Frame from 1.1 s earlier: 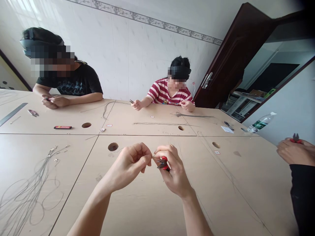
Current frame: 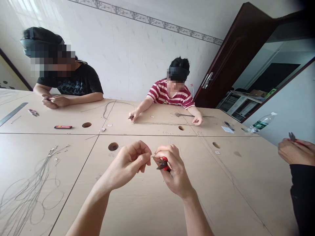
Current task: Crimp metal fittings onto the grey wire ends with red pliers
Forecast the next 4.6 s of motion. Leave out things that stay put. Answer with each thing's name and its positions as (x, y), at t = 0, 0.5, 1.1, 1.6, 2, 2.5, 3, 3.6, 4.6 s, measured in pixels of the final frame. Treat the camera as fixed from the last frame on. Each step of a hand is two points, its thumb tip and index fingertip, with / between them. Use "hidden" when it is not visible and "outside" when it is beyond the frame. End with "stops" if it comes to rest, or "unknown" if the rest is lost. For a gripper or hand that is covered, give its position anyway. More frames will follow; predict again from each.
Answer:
red-handled pliers: (163, 164) (163, 164) (161, 165) (165, 162) (166, 158) (167, 159) (163, 157) stops
grey wire with metal fitting: (152, 156) (152, 157) (151, 157) (148, 157) (146, 157) (144, 157) (145, 159) stops
left hand: (147, 155)/(149, 160) (147, 159)/(149, 165) (146, 159)/(147, 165) (142, 158)/(142, 164) (141, 157)/(140, 164) (139, 156)/(137, 163) (139, 159)/(137, 167) (141, 159)/(139, 166) (142, 160)/(139, 168)
right hand: (162, 160)/(157, 163) (162, 160)/(157, 163) (162, 161)/(156, 164) (161, 161)/(156, 158) (172, 154)/(164, 156) (169, 155)/(168, 160) (165, 151)/(167, 156) stops

